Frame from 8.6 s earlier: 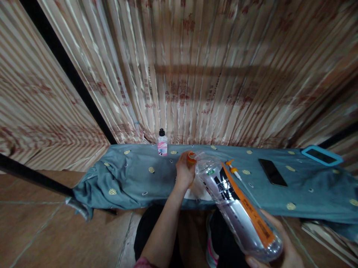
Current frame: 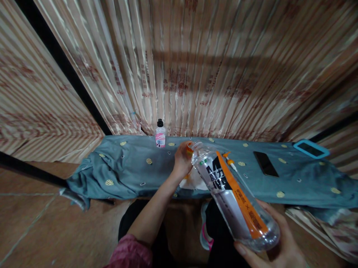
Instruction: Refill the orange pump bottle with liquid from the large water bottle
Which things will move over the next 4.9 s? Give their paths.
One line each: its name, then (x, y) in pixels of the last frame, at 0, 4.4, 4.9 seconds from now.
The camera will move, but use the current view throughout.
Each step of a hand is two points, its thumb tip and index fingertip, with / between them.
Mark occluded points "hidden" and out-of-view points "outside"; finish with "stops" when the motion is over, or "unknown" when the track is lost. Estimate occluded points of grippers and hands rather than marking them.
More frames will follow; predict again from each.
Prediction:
large clear water bottle: (233, 198) (231, 191) (230, 189)
right hand: (238, 233)/(256, 205) (247, 220)/(247, 201) (250, 222)/(241, 203)

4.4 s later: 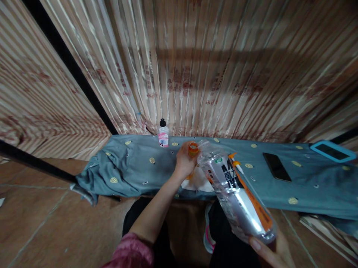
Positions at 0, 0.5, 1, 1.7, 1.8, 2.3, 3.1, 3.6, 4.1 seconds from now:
large clear water bottle: (235, 195) (234, 193) (236, 193) (237, 194) (238, 194) (236, 192) (244, 193) (260, 197) (259, 197)
left hand: (201, 150)/(196, 146) (200, 150)/(194, 142) (200, 151)/(194, 143) (197, 150)/(193, 142) (199, 150)/(192, 141) (199, 151)/(192, 142) (193, 166)/(191, 160) (214, 173)/(218, 170) (223, 186)/(219, 168)
right hand: (251, 227)/(252, 206) (255, 229)/(247, 208) (257, 229)/(251, 204) (258, 231)/(254, 206) (258, 232)/(253, 206) (256, 228)/(251, 206) (266, 229)/(257, 207) (287, 234)/(274, 207) (284, 236)/(272, 214)

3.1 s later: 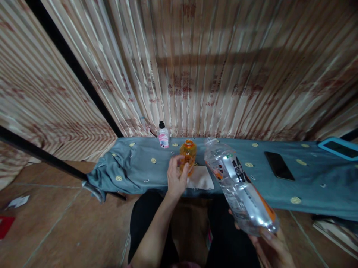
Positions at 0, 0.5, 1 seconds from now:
large clear water bottle: (239, 191) (254, 194) (254, 194)
left hand: (188, 163)/(186, 158) (212, 172)/(216, 169) (222, 185)/(218, 167)
right hand: (258, 223)/(254, 204) (276, 228)/(269, 204) (275, 231)/(269, 211)

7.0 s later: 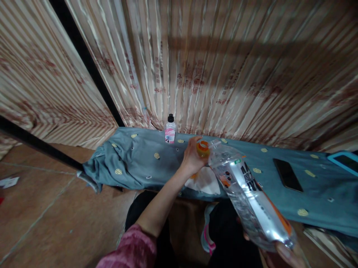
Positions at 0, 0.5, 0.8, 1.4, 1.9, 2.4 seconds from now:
large clear water bottle: (249, 197) (253, 201) (230, 199) (173, 175) (166, 151) (164, 153)
left hand: (209, 156)/(202, 139) (210, 152)/(201, 137) (189, 167)/(195, 147) (177, 184)/(159, 152) (172, 157)/(156, 137) (169, 160)/(141, 141)
right hand: (278, 233)/(264, 208) (290, 248)/(268, 209) (274, 249)/(242, 206) (205, 218)/(195, 199) (216, 214)/(209, 199) (214, 199)/(213, 188)

